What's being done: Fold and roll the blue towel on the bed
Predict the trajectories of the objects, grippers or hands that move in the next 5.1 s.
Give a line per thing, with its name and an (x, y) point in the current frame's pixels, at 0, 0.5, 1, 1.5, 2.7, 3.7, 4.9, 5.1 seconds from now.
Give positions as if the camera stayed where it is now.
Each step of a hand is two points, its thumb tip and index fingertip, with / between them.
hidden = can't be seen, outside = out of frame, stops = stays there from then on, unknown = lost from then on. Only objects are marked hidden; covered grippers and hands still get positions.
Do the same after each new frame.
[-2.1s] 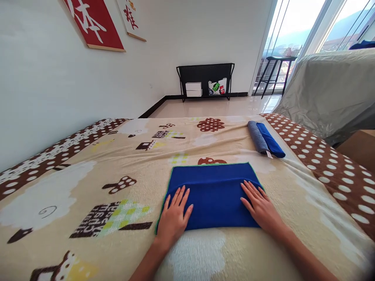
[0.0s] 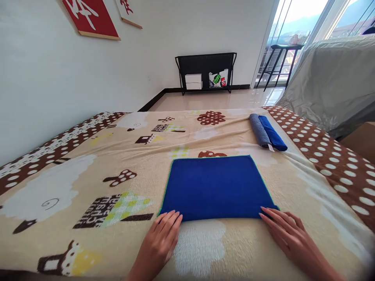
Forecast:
blue towel with green trim: (215, 187) (215, 185) (213, 180) stops
left hand: (174, 225)/(185, 212) (161, 215)/(171, 209) (185, 203)/(194, 191) (188, 206)/(194, 190) (186, 167)/(182, 158) (176, 196)/(184, 183) (205, 199)/(210, 183) (182, 195)/(181, 179)
right hand: (271, 227)/(260, 213) (269, 212)/(264, 205) (254, 201)/(247, 192) (239, 212)/(232, 193) (237, 166)/(239, 156) (258, 193)/(250, 179) (229, 198)/(219, 186) (244, 197)/(242, 179)

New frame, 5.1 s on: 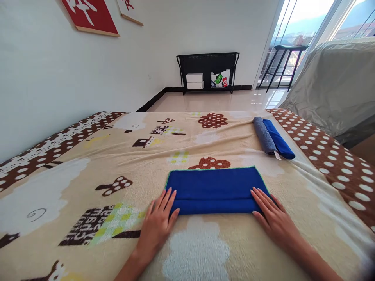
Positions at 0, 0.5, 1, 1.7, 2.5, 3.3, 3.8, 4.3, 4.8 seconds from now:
blue towel with green trim: (216, 191) (215, 191) (215, 189) (214, 190) (214, 186) (212, 201) stops
left hand: (181, 209)/(180, 191) (187, 203)/(186, 187) (188, 184)/(187, 172) (184, 180)/(183, 169) (171, 206)/(180, 202) (178, 207)/(179, 191) (187, 206)/(188, 190) (193, 205)/(195, 188) (163, 226)/(174, 210)
right hand: (250, 213)/(248, 192) (248, 205)/(247, 188) (242, 182)/(242, 171) (243, 180)/(242, 167) (260, 201)/(253, 200) (248, 208)/(247, 190) (241, 204)/(238, 188) (239, 201)/(234, 185) (271, 217)/(262, 204)

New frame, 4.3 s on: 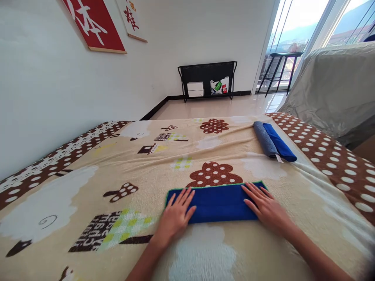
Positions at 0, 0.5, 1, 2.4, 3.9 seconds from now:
blue towel with green trim: (217, 203) (218, 202) (217, 196) (215, 192) (212, 195)
left hand: (198, 209)/(199, 192) (169, 230)/(180, 214) (195, 199)/(201, 194) (175, 206)/(184, 190) (183, 206)/(186, 188)
right hand: (243, 205)/(238, 189) (276, 221)/(267, 207) (243, 196)/(234, 188) (260, 202)/(250, 191) (251, 198)/(244, 184)

